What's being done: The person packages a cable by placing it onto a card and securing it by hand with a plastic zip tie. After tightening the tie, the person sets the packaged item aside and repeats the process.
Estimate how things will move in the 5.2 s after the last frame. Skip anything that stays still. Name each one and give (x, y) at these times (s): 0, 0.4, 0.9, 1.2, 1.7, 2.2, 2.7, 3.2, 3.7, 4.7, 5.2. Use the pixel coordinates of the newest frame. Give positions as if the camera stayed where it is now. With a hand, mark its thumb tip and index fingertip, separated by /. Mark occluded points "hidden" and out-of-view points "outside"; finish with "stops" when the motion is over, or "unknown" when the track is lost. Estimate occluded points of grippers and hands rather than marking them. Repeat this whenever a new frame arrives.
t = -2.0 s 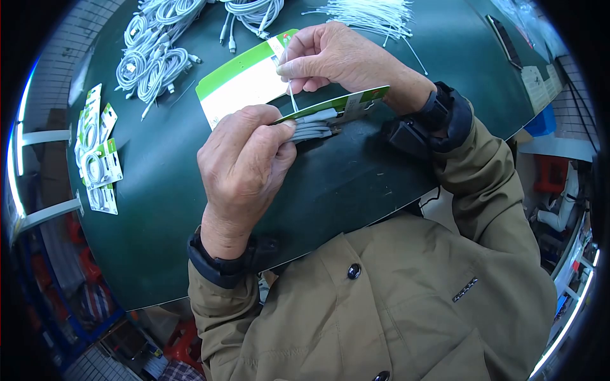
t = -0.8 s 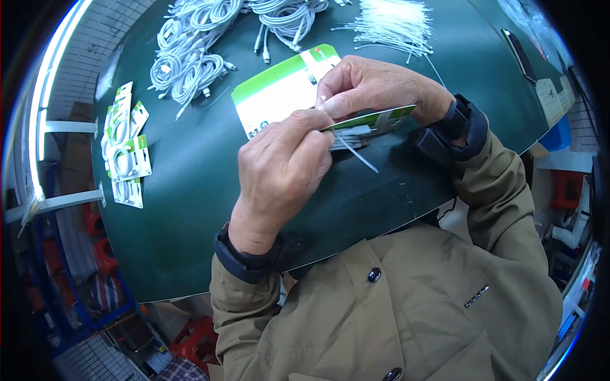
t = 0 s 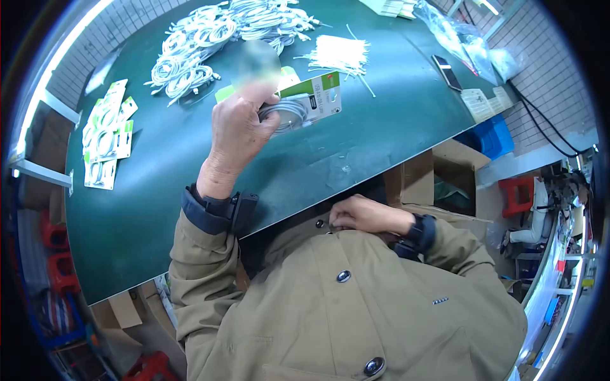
green and white packaging card: (300, 103) (304, 101) (296, 98) (299, 101) (302, 104) (299, 98) (295, 98) (295, 102) (297, 114) (301, 112) (276, 111)
coiled white USB cable: (283, 116) (283, 113) (277, 109) (279, 112) (282, 113) (279, 111) (276, 111) (277, 112) (278, 124) (288, 118) (270, 115)
white zip tie: hidden hidden hidden hidden hidden hidden hidden hidden hidden (283, 96) (262, 95)
right hand: (335, 227)/(335, 227) (342, 250)/(333, 235) (337, 243)/(324, 237) (327, 233)/(311, 232) (316, 243)/(299, 238) (314, 234)/(307, 234) (326, 237)/(320, 226) (301, 251)/(286, 246) (355, 246)/(328, 240) (320, 74)/(316, 66) (281, 115)/(277, 96)

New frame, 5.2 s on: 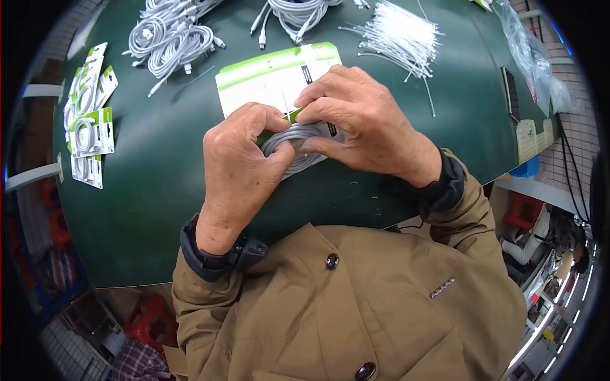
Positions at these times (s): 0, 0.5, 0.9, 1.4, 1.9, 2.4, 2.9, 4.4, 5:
green and white packaging card: (305, 143) (313, 147) (311, 158) (314, 158) (323, 159) (324, 159) (322, 161) (314, 151) (305, 150)
coiled white USB cable: (295, 149) (304, 151) (305, 154) (308, 155) (312, 161) (315, 159) (315, 160) (305, 153) (298, 153)
white zip tie: (287, 110) (307, 113) (307, 101) (319, 126) (314, 117) (303, 117) (302, 125) (302, 141) (302, 140)
left hand: (277, 140)/(278, 124) (286, 144)/(289, 127) (287, 142)/(291, 127) (290, 138)/(294, 125) (300, 146)/(302, 132) (300, 146)/(300, 133) (296, 147)/(299, 133) (298, 143)/(306, 118) (283, 139)/(294, 119)
right hand: (312, 145)/(310, 122) (305, 131)/(309, 114) (300, 110)/(309, 103) (308, 137)/(294, 113) (316, 137)/(315, 122) (299, 128)/(310, 116) (296, 122)/(303, 112) (315, 161)/(303, 154) (319, 143)/(310, 154)

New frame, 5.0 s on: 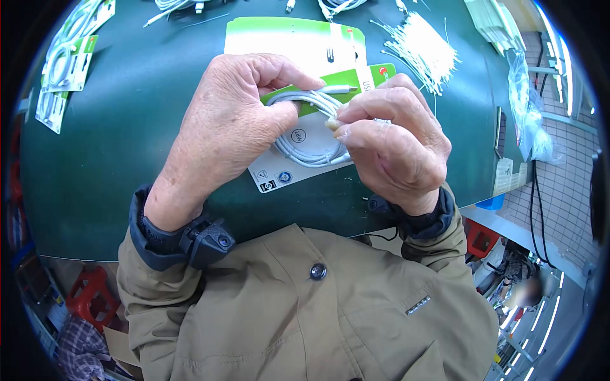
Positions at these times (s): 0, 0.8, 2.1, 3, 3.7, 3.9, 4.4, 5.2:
green and white packaging card: (318, 128) (317, 128) (362, 130) (369, 153) (377, 162) (379, 145) (352, 49) (354, 53)
coiled white USB cable: (309, 129) (308, 130) (325, 137) (336, 159) (356, 162) (354, 152) (325, 64) (343, 74)
white zip tie: (329, 112) (322, 112) (311, 112) (329, 135) (344, 106) (344, 94) (340, 44) (353, 42)
left hand: (297, 108)/(316, 89) (294, 108)/(318, 91) (294, 113)/(333, 90) (319, 145)/(367, 112) (336, 154)/(375, 135) (333, 146)/(376, 122) (306, 45)/(320, 5) (338, 55)/(340, 34)
right hand: (342, 123)/(342, 129) (337, 125)/(334, 129) (394, 113)/(329, 79) (347, 105)/(359, 98) (362, 103)/(366, 102) (366, 92)/(363, 89) (409, 57)/(391, 31) (374, 77)/(377, 36)

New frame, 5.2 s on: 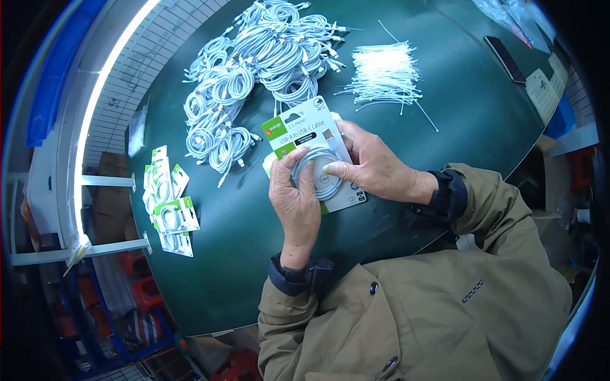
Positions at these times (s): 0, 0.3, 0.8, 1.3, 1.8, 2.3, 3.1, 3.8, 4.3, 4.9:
green and white packaging card: (315, 157) (314, 155) (306, 157) (308, 164) (312, 163) (317, 157) (318, 163) (332, 136) (331, 140) (322, 137)
coiled white USB cable: (317, 173) (321, 170) (319, 174) (319, 178) (322, 177) (325, 171) (325, 177) (339, 147) (338, 153) (332, 153)
white zip tie: (310, 152) (312, 151) (310, 157) (310, 160) (312, 157) (315, 154) (315, 161) (330, 128) (327, 129) (323, 131)
left hand: (310, 163)/(303, 150) (313, 163)/(304, 158) (309, 166)/(299, 159) (311, 166)/(298, 156) (314, 161)/(303, 153) (316, 163)/(303, 157) (316, 165)/(304, 159) (354, 175)/(357, 160) (358, 177)/(355, 167) (330, 182)/(307, 170)
right hand: (327, 166)/(319, 135) (331, 162)/(319, 133) (325, 162)/(314, 143) (321, 161)/(312, 151) (322, 159)/(318, 150) (324, 159)/(320, 146) (324, 161)/(322, 151) (338, 125)/(333, 110) (333, 133)/(330, 116) (330, 144)/(326, 108)

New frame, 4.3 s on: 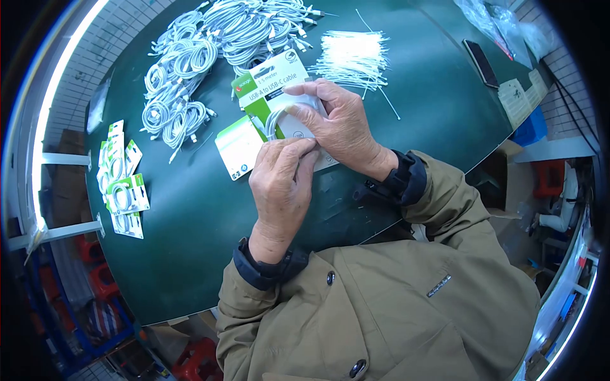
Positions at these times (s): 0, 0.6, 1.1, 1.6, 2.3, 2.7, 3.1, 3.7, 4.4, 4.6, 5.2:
green and white packaging card: (288, 114) (278, 111) (277, 110) (250, 142) (255, 134) (252, 129) (255, 135) (264, 133) (260, 137) (258, 134) (211, 133)
coiled white USB cable: (294, 129) (287, 127) (276, 132) (257, 150) (264, 143) (261, 136) (261, 141) (270, 142) (267, 145) (262, 139) (223, 130)
left hand: (313, 155)/(311, 143) (283, 157)/(259, 141) (261, 149)/(252, 133) (249, 138)/(202, 102) (258, 143)/(230, 144) (249, 138)/(200, 120) (244, 142)/(239, 126) (258, 138)/(251, 121) (251, 140)/(243, 127) (238, 140)/(231, 128) (209, 150)/(196, 135)
right hand: (291, 108)/(289, 91) (287, 118)/(287, 81) (296, 96)/(310, 40) (273, 139)/(259, 89) (282, 133)/(271, 91) (282, 131)/(275, 88) (278, 134)/(268, 91) (280, 126)/(269, 112) (277, 130)/(263, 115) (312, 101)/(305, 83) (370, 89)/(375, 85)

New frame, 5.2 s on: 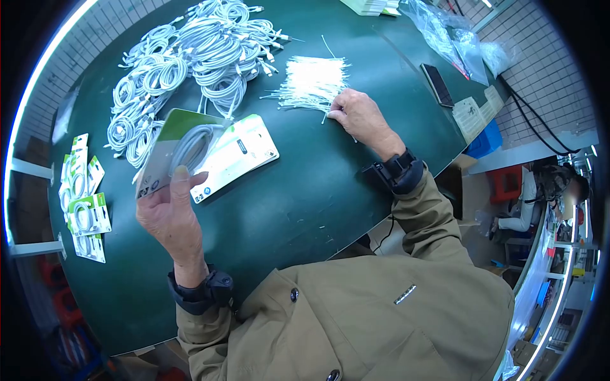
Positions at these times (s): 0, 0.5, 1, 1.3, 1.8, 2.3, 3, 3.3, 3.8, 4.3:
green and white packaging card: (181, 152) (190, 156) (187, 155) (185, 154) (184, 162) (185, 160) (191, 164) (199, 166) stops
white zip tie: hidden (179, 123) (172, 123) (165, 121) (165, 133) (164, 143) (166, 149) (179, 147) (179, 145) (190, 144)
white zip tie: hidden hidden (324, 107) (326, 101) (261, 89) (257, 104) (266, 111) (261, 167) (250, 174) (244, 175)
left hand: (179, 170)/(166, 153) (183, 168)/(179, 146) (192, 168)/(183, 148) (195, 171)/(184, 156) (208, 176)/(188, 164) (209, 178)/(191, 166) (215, 179)/(194, 178) (228, 184)/(205, 183) (227, 184)/(204, 186) (229, 187)/(216, 184)
right hand: (330, 114)/(335, 110) (320, 106)/(324, 96) (318, 101)/(319, 99) (320, 87)/(318, 82) (260, 103)/(259, 103) (262, 119)/(263, 122) (257, 119)/(254, 110) (241, 168)/(241, 159) (237, 178)/(232, 170) (237, 179)/(231, 178)

